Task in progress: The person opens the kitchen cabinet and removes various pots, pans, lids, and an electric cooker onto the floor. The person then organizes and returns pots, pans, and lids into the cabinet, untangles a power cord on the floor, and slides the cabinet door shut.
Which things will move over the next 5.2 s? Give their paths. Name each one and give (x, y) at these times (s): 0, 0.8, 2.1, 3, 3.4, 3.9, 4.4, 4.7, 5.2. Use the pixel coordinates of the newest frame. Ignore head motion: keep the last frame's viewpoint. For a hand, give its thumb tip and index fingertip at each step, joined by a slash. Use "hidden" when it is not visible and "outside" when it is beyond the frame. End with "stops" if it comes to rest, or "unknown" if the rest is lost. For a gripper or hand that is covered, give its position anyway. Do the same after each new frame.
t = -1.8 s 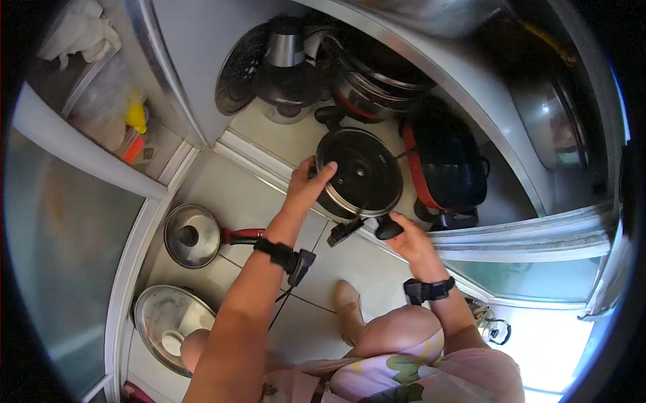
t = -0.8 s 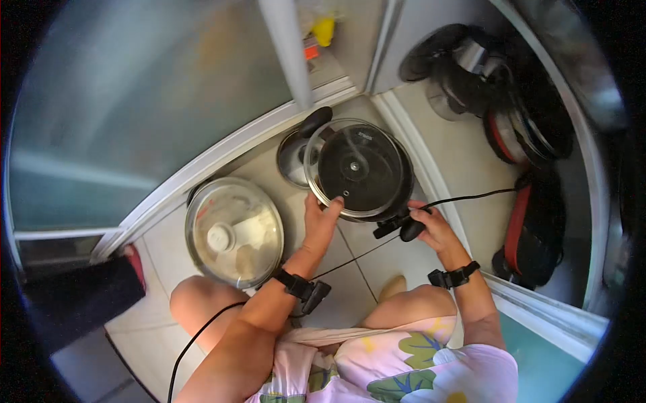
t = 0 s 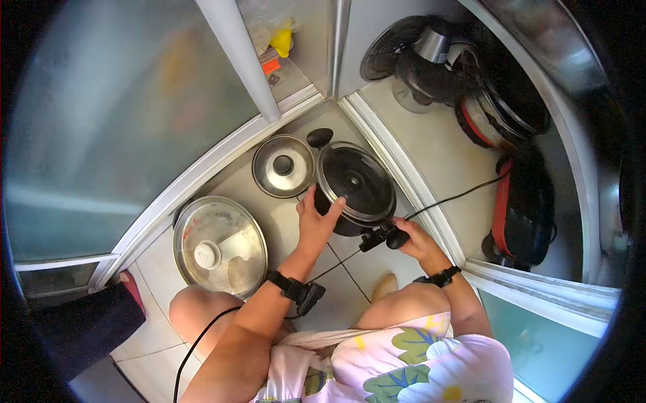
black power cord with bulky connector: (444, 200) (451, 186) (475, 222) (477, 212) (461, 222) (467, 220) (485, 208) (501, 205) (493, 219)
left hand: (342, 200)/(313, 183) (339, 187)/(323, 171) (336, 186)/(325, 177) (333, 181)/(325, 182) (331, 173)/(318, 159) (393, 174)/(386, 156) (394, 185)/(392, 168) (385, 182)/(383, 165) (421, 207)/(419, 197)
right hand: (398, 224)/(391, 216) (500, 196)/(489, 194) (524, 198)/(503, 185) (536, 180)/(529, 174) (525, 147)/(523, 152) (511, 158)/(514, 155) (544, 173)/(544, 171) (563, 192)/(559, 194) (543, 178)/(539, 172)

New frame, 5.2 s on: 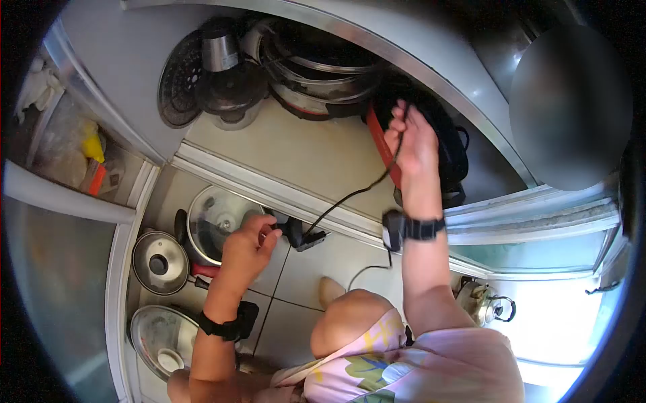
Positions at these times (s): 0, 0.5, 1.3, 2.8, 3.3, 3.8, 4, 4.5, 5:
black power cord with bulky connector: (371, 186) (354, 188) (273, 314) hidden outside hidden hidden hidden hidden
red and black square electric cooker: (424, 139) (424, 139) (424, 139) (424, 139) (424, 139) (424, 139) (424, 139) (424, 144) (441, 146)
left hand: (277, 231)/(271, 221) (248, 232)/(246, 228) (165, 262)/(191, 258) unknown
right hand: (410, 104)/(401, 101) (470, 110)/(457, 101) (337, 269)/(326, 268) (296, 267)/(289, 261) (310, 269)/(304, 262) (331, 264)/(325, 261) (400, 193)/(377, 191) (412, 171)/(399, 165) (422, 183)/(407, 162)

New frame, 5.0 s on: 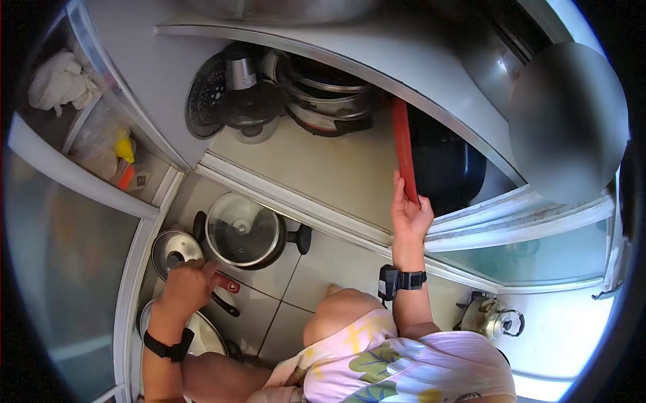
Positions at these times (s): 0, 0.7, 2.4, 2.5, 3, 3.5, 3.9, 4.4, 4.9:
red and black square electric cooker: (438, 156) (437, 154) (386, 136) (375, 146) (305, 198) (160, 299) (166, 380) hidden outside
left hand: (215, 279)/(213, 265) (206, 261)/(205, 248) (340, 161)/(343, 150) (329, 162)/(334, 153) (227, 215)/(228, 200) (77, 324)/(97, 297) unknown
right hand: (421, 191)/(407, 173) (412, 195)/(405, 172) (387, 142)/(355, 158) (416, 192)/(373, 207) (383, 193)/(399, 178) (298, 217)/(293, 192) (205, 261)/(208, 230) (125, 384)/(111, 349) (163, 322)/(162, 313)

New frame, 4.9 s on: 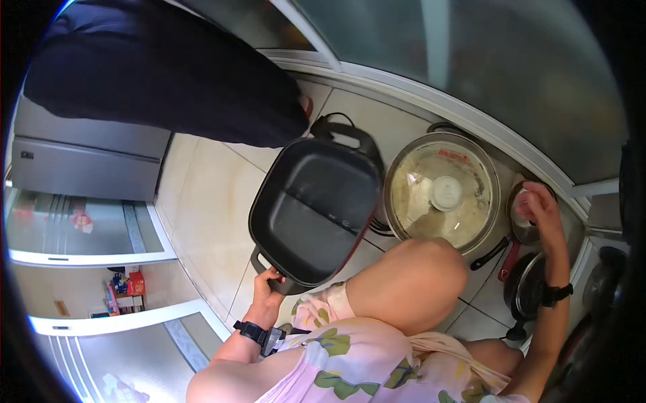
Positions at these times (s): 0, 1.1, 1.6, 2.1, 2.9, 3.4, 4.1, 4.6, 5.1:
red and black square electric cooker: (315, 210) (401, 195) (401, 195) (401, 195) hidden hidden hidden hidden hidden
large round pan with white-knobbed glass lid: (442, 192) (442, 192) (446, 196) (486, 197) (541, 334) (542, 352) (552, 347) (563, 338) (565, 344)
left hand: (276, 273)/(280, 264) (361, 177)/(360, 187) (428, 139)/(426, 148) (424, 136)/(435, 144) (585, 303)/(575, 292) (576, 333)/(580, 311) (558, 325)/(574, 299) (564, 305)/(573, 283) (561, 309)/(574, 295)
right hand: (528, 194)/(524, 184) (477, 270)/(476, 267) (456, 246)/(448, 241) (514, 265)/(511, 242) (503, 370)/(507, 358) (511, 380)/(513, 361) (519, 366)/(519, 346) (526, 336)/(526, 321) (571, 284)/(579, 284)

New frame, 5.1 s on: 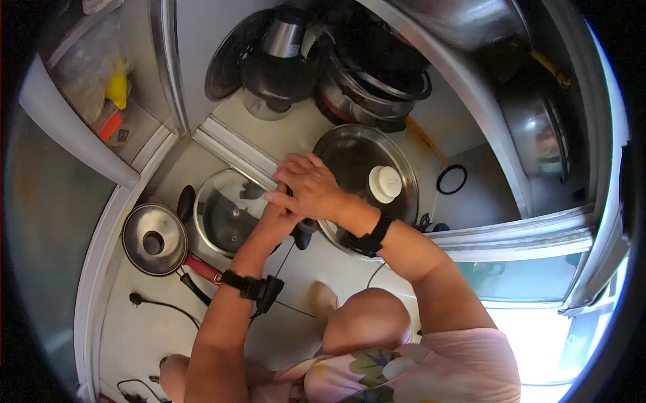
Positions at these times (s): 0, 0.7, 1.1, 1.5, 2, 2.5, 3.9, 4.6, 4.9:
black two-handled pot with glass lid: (232, 212) (232, 212) (232, 212) (232, 212) (232, 212) (232, 212) (246, 225) (265, 267) (275, 250)
large round pan with white-knobbed glass lid: (365, 186) (365, 182) (394, 178) (398, 179) (413, 174) (416, 164) (423, 162) stops
left hand: (308, 207)/(296, 174) (302, 193)/(302, 187) (303, 198)/(301, 191) (290, 210)/(289, 200) (259, 217)/(259, 207) (252, 219)/(251, 209) (217, 222)/(193, 190) (214, 252)/(203, 242) (226, 232)/(203, 218)
right hand: (274, 197)/(280, 171) (348, 247)/(353, 198) (398, 225)/(403, 193) (350, 213)/(359, 183) (394, 203)/(393, 190) (405, 188)/(408, 178) (299, 262)/(302, 248) (316, 283)/(306, 267) (336, 268)/(322, 255)

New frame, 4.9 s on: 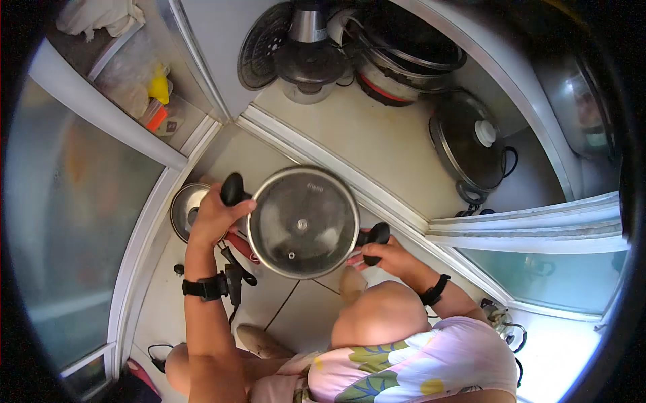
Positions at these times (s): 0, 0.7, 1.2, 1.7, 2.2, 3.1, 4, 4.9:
black two-handled pot with glass lid: (303, 223) (379, 135) (390, 140) stops
stacked small frying pans with lid: (190, 211) (190, 211) (190, 211) (200, 215) (249, 224) (256, 211) (389, 119) (326, 180)
left hand: (255, 203)/(238, 192) (287, 173)/(272, 142) (177, 199)/(166, 195) (178, 207)/(170, 202) (228, 213)/(221, 207) (218, 191)/(228, 209) (211, 139)/(231, 157) (140, 258)/(139, 257)
right hand: (364, 245)/(353, 232) (417, 174)/(412, 171) (305, 235)/(301, 235) (239, 254)/(245, 249) (294, 255)/(304, 248) (309, 247)/(303, 228) (421, 183)/(435, 157) (272, 238)/(257, 221)

